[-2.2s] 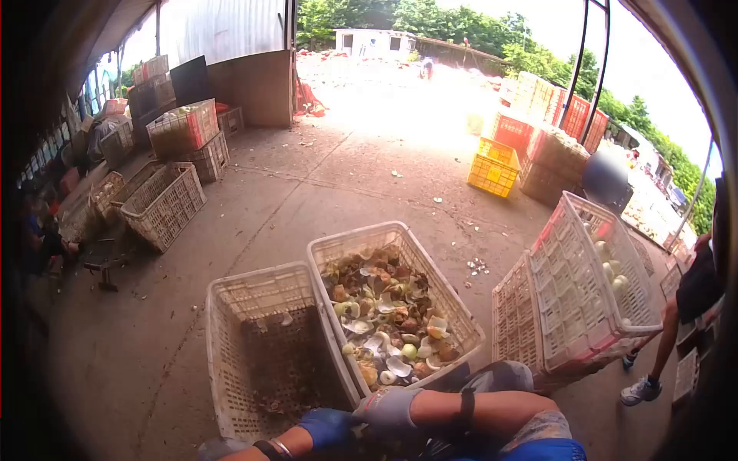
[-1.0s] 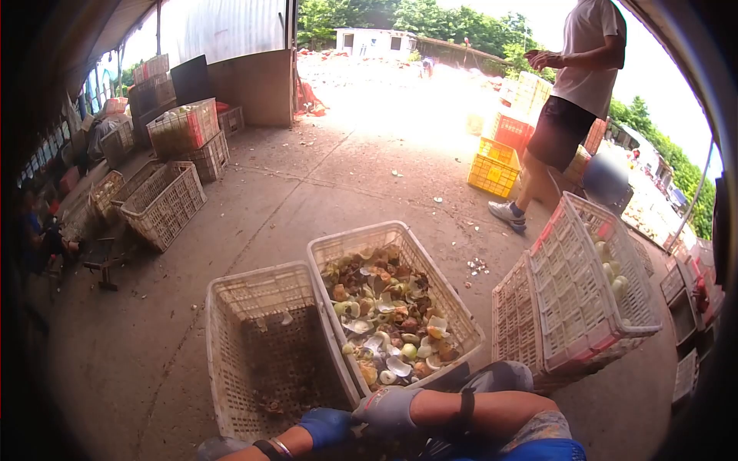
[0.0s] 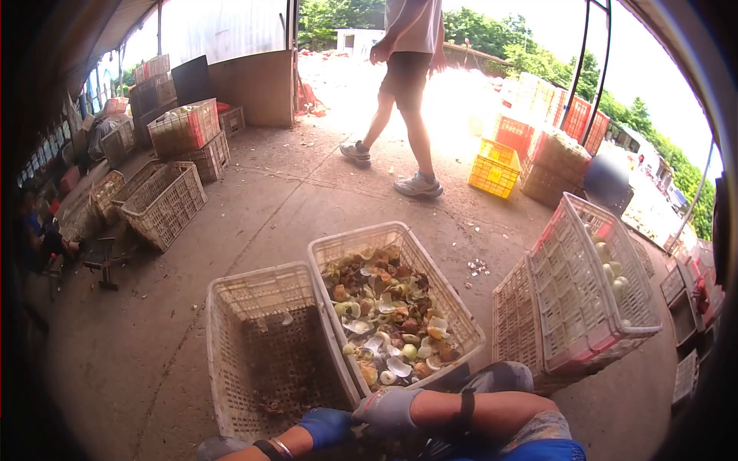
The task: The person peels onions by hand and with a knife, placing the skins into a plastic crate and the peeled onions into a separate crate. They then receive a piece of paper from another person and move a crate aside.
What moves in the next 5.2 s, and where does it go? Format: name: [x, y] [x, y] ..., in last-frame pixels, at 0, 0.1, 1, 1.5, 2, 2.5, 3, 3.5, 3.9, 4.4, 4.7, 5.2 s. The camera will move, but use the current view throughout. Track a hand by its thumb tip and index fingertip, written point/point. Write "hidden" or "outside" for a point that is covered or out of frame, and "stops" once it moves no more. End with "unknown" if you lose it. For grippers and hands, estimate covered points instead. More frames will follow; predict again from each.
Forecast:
right hand: [374, 429]/[364, 427] [375, 429]/[364, 426] [372, 432]/[360, 424] [372, 431]/[361, 424] [374, 427]/[361, 425] [373, 427]/[361, 426] [371, 428]/[361, 424] [372, 432]/[360, 423] [370, 433]/[359, 422] [373, 427]/[360, 425] [372, 427]/[358, 425] [366, 443]/[361, 432]

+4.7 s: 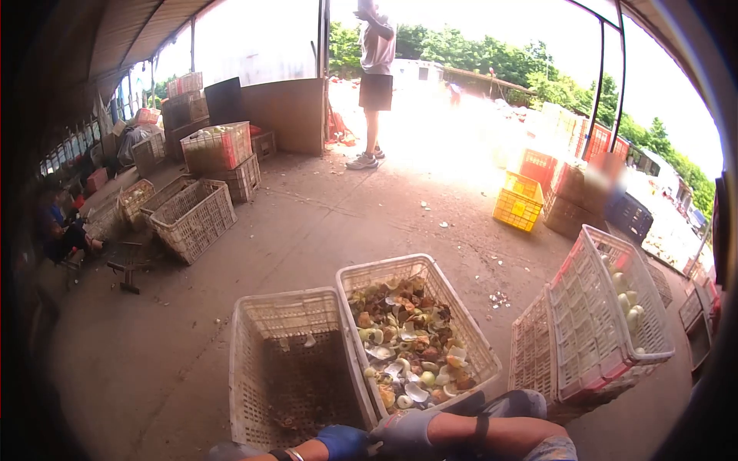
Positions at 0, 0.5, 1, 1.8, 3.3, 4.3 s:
right hand: [385, 446]/[372, 444] [379, 459]/[375, 449] [385, 456]/[373, 446] [384, 452]/[371, 441] [377, 448]/[370, 439] [385, 446]/[378, 444]

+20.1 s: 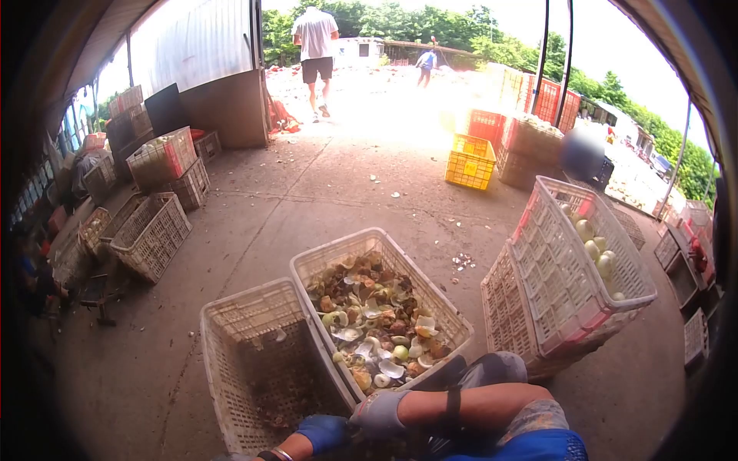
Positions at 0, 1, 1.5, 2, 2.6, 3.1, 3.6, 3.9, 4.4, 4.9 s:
right hand: [370, 432]/[365, 430] [372, 432]/[365, 430] [373, 433]/[368, 430] [373, 432]/[368, 430] [373, 434]/[365, 430] [374, 433]/[369, 429] [373, 434]/[368, 431] [373, 434]/[368, 431] [374, 436]/[333, 422] [370, 430]/[339, 424]

